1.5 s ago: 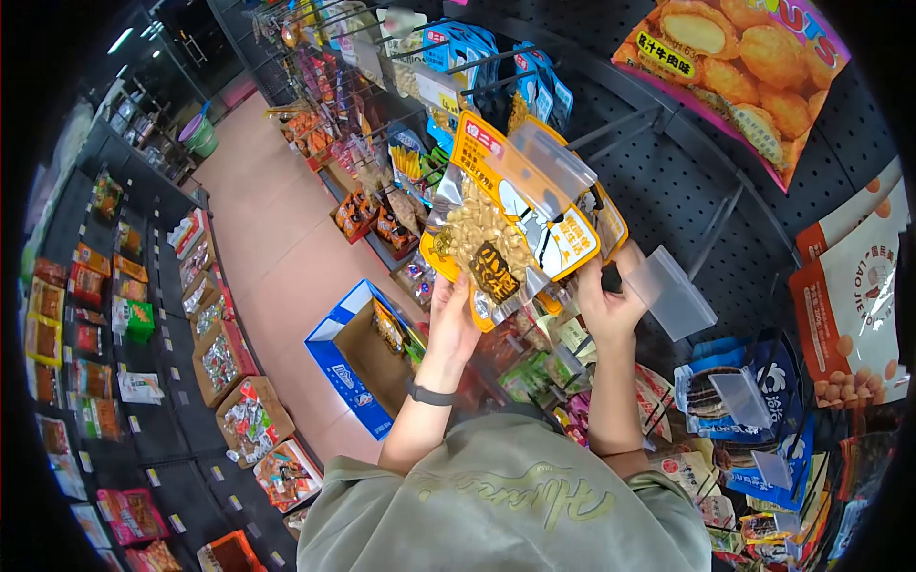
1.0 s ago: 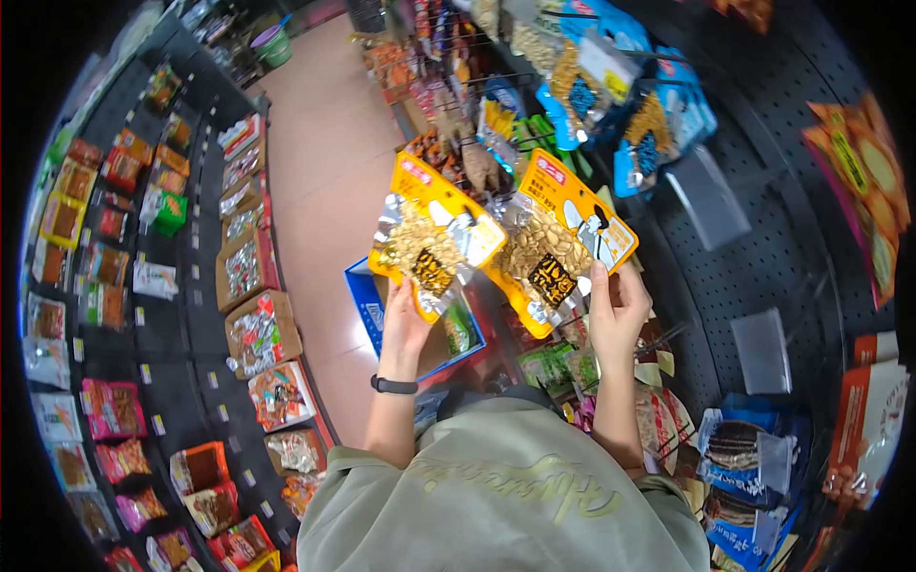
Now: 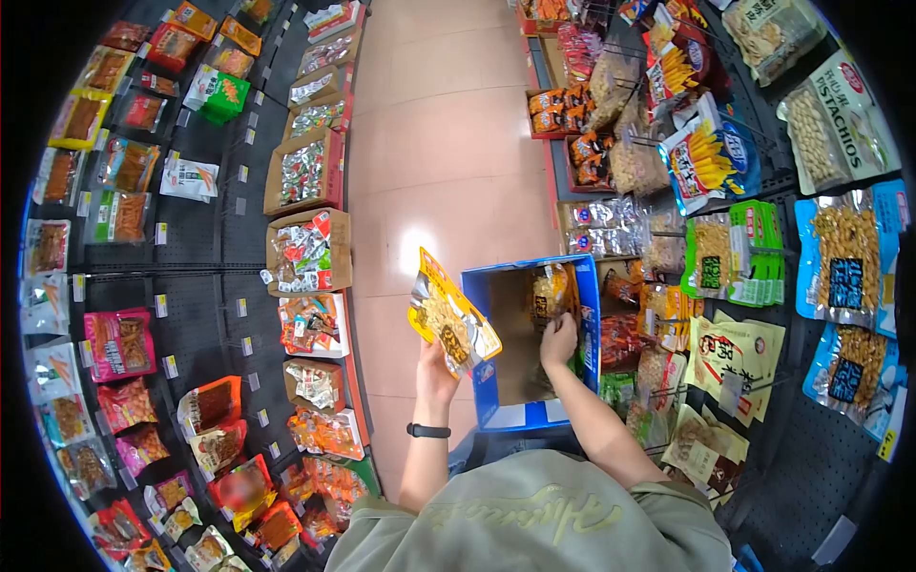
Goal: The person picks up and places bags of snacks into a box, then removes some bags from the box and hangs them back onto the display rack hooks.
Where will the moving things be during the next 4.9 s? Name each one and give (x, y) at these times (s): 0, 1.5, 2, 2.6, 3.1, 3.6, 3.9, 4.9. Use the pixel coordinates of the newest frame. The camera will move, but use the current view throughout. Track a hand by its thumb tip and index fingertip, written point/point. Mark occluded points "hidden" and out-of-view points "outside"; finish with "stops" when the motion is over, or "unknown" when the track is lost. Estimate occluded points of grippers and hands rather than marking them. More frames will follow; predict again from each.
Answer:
yellow peanut bag: (449, 315) (524, 298) (532, 300) (536, 290) stops
pale yellow rice cracker bag: (727, 365) (727, 365) (727, 365) (727, 365) (727, 365) (727, 365) (727, 365) (704, 374)
left hand: (437, 338)/(434, 316) (517, 309)/(520, 298) (532, 313)/(534, 308) (544, 302)/(553, 302) (514, 298)/(530, 297) (545, 318)/(556, 304) (648, 363)/(651, 345) (682, 426)/(706, 397)
right hand: (555, 320)/(559, 323) (516, 335)/(516, 313) (550, 335)/(560, 316) (548, 323)/(552, 310) (569, 343)/(571, 325) (687, 432)/(693, 427) (753, 450)/(768, 445) (708, 425)/(710, 417)

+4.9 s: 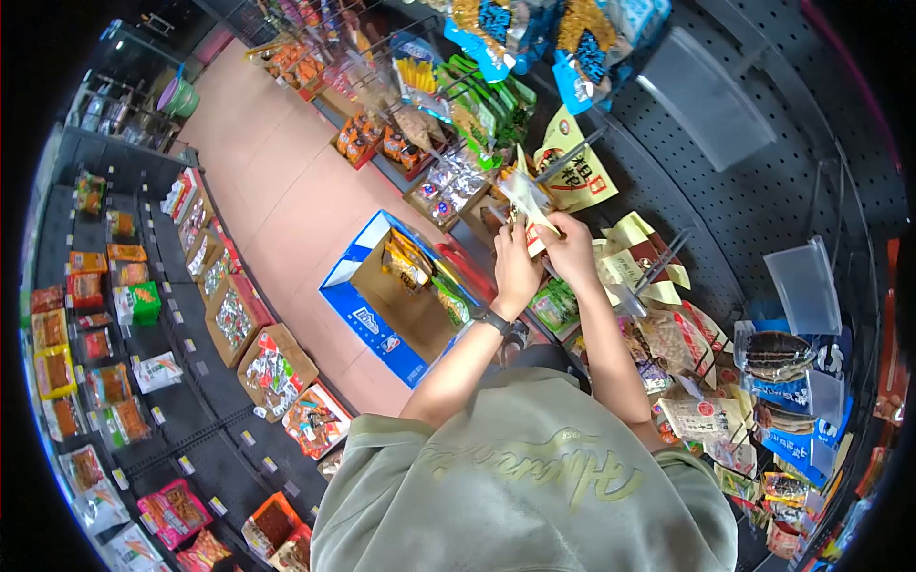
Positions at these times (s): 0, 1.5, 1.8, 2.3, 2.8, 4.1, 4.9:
pale yellow rice cracker bag: (530, 203) (429, 298) (434, 296) stops
pale yellow rice cracker bag: (575, 166) (575, 166) (575, 166) (575, 166) (572, 160) (454, 274) (407, 315)
left hand: (536, 254)/(520, 213) (422, 311)/(439, 308) (425, 299)/(425, 295) (546, 245)/(543, 225) (600, 225)/(582, 178) (463, 321)/(447, 283) (389, 333)/(395, 323)
right hand: (538, 230)/(539, 223) (444, 330)/(444, 325) (442, 313)/(449, 307) (607, 182)/(640, 158) (595, 179)/(602, 180) (459, 323)/(459, 318) (423, 327)/(430, 328)

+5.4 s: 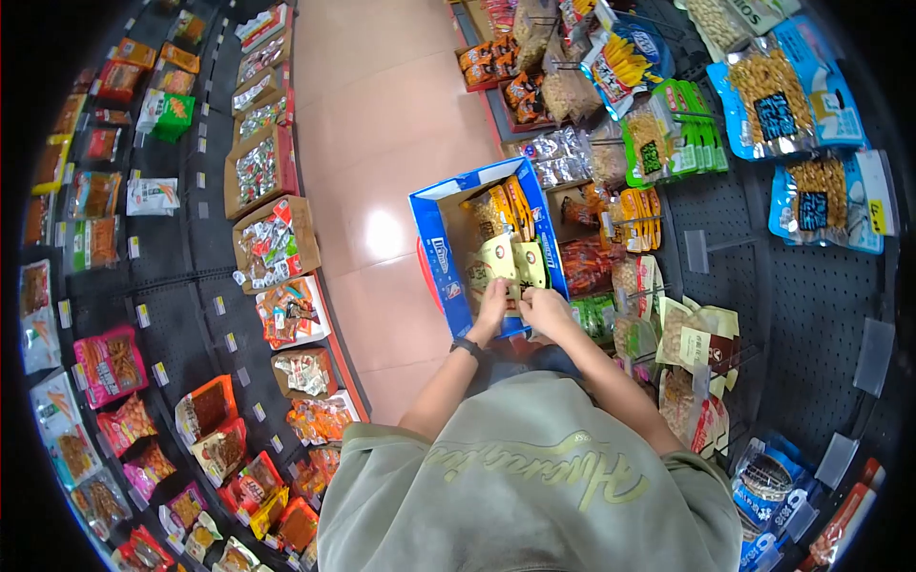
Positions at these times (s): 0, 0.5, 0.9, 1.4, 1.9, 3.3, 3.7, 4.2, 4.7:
blue peanut bag: (818, 201) (818, 201) (818, 201) (842, 187) (825, 200) (485, 211) (483, 218) (510, 231) (510, 231)
left hand: (501, 278)/(510, 282) (603, 214)/(601, 196) (798, 271)/(811, 241) (823, 244)/(843, 218) (809, 269)/(827, 223) (492, 240)/(481, 221) (481, 222)/(485, 226) (535, 165)/(538, 152) (846, 265)/(857, 218)
right hand: (523, 301)/(526, 301) (734, 288)/(725, 287) (826, 275)/(828, 266) (851, 250)/(842, 261) (841, 273)/(833, 285) (490, 225)/(493, 222) (491, 237)/(500, 241) (717, 211)/(708, 200) (837, 266)/(844, 264)

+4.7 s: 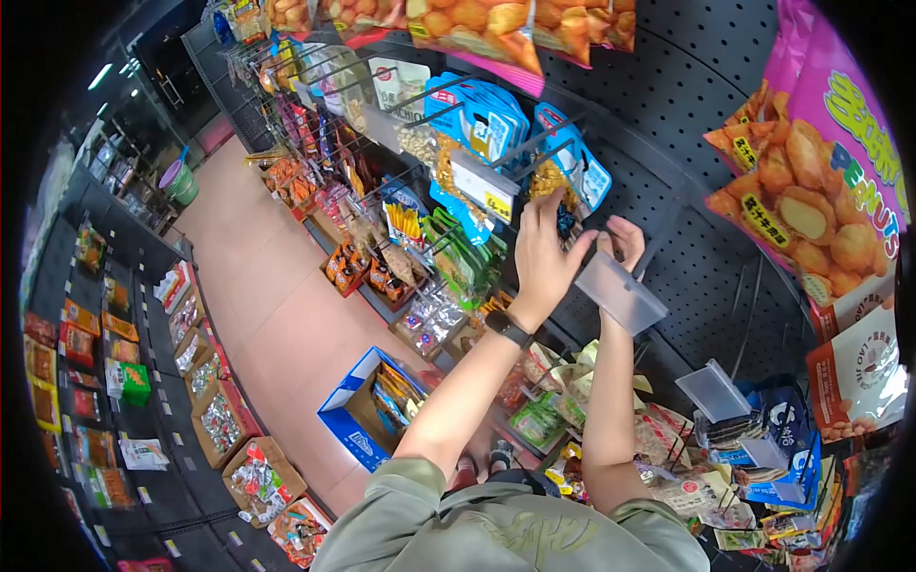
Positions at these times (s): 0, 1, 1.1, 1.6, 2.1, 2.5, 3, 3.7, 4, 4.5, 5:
blue peanut bag: (565, 179) (534, 194) (520, 213) (496, 229) (493, 229) (429, 267) (335, 419) (379, 413) (381, 406) (381, 406) (368, 400)
blue peanut bag: hidden (574, 170) (562, 178) (538, 213) (523, 239) (503, 257) (426, 384) (376, 407) (360, 391) (374, 394) (386, 398)
left hand: (591, 232)/(559, 189) (521, 255)/(515, 214) (507, 266)/(498, 223) (476, 295)/(476, 256) (470, 297)/(470, 267) (412, 314)/(408, 301) (335, 436)/(326, 429) (380, 440)/(359, 410) (389, 431)/(370, 417) (397, 428)/(378, 417) (382, 429)/(364, 417)
right hand: (604, 234)/(614, 221) (575, 207)/(576, 209) (571, 211)/(571, 212) (550, 243)/(552, 219) (536, 260)/(539, 250) (522, 268)/(525, 264) (448, 367)/(446, 356) (398, 399)/(409, 404) (393, 400)/(405, 405) (394, 411)/(400, 413) (399, 423)/(403, 419)

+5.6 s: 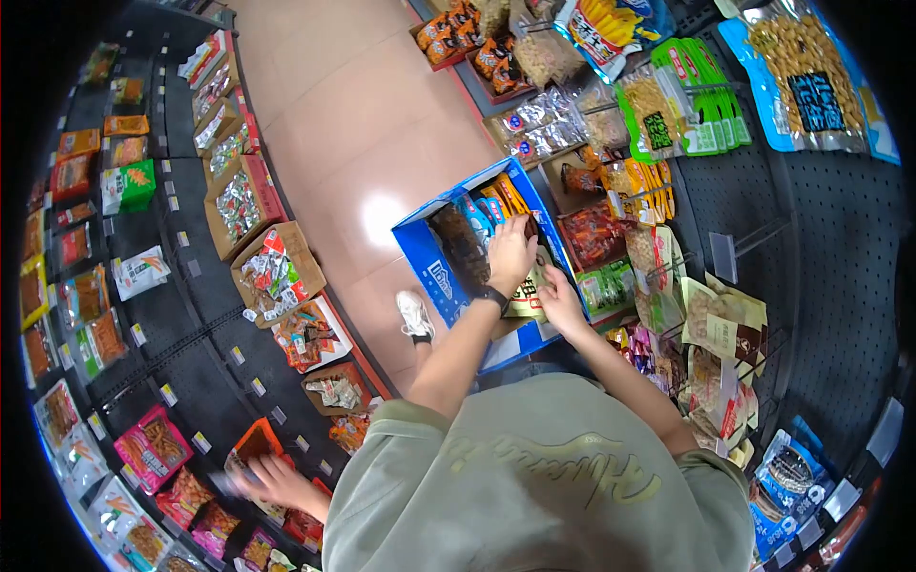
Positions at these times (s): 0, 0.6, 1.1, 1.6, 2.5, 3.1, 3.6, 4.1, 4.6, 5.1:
pale yellow rice cracker bag: (527, 286) (531, 287) (512, 289) (495, 294) hidden hidden hidden hidden hidden hidden
green peanut bag: hidden hidden (540, 267) (533, 270) (534, 287) (732, 389) (809, 445) (846, 377) (859, 358) (876, 307)
left hand: (532, 240)/(526, 220) (546, 267)/(535, 266) (505, 270)/(512, 254) (504, 276)/(511, 256) (519, 286)/(520, 249) (726, 381)/(741, 359) (831, 459)/(841, 446) (880, 391)/(888, 366) (889, 366)/(896, 342) unknown
right hand: (540, 288)/(548, 267) (557, 298)/(561, 278) (544, 302)/(553, 272) (538, 297)/(553, 275) (548, 318)/(549, 316) (765, 426)/(771, 408) (819, 475)/(826, 465) (863, 424)/(862, 410) (875, 421)/(878, 403) unknown

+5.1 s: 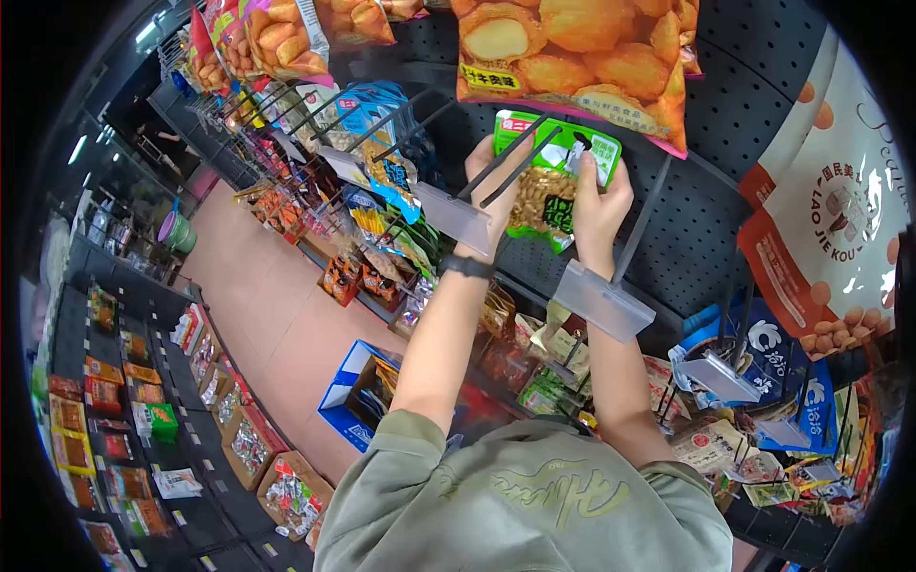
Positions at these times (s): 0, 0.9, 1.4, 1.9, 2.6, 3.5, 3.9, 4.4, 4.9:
green peanut bag: (552, 177) (568, 163) stops
green peanut bag: hidden hidden (424, 413) (417, 408) (402, 347) (494, 254) (498, 260) (536, 195) (536, 192)
left hand: (528, 136)/(528, 131) (406, 405)/(409, 400) (399, 405)/(401, 395) (391, 405)/(393, 388) (366, 321)/(363, 314) (442, 208)/(437, 205) (444, 209)/(439, 207) (498, 151)/(494, 156) (380, 343)/(378, 336)
right hand: (588, 154)/(587, 148) (415, 398)/(405, 390) (426, 425)/(431, 421) (420, 418)/(423, 415) (416, 341)/(418, 329) (514, 241)/(518, 234) (525, 234)/(523, 233) (565, 182)/(564, 181) (464, 354)/(472, 335)

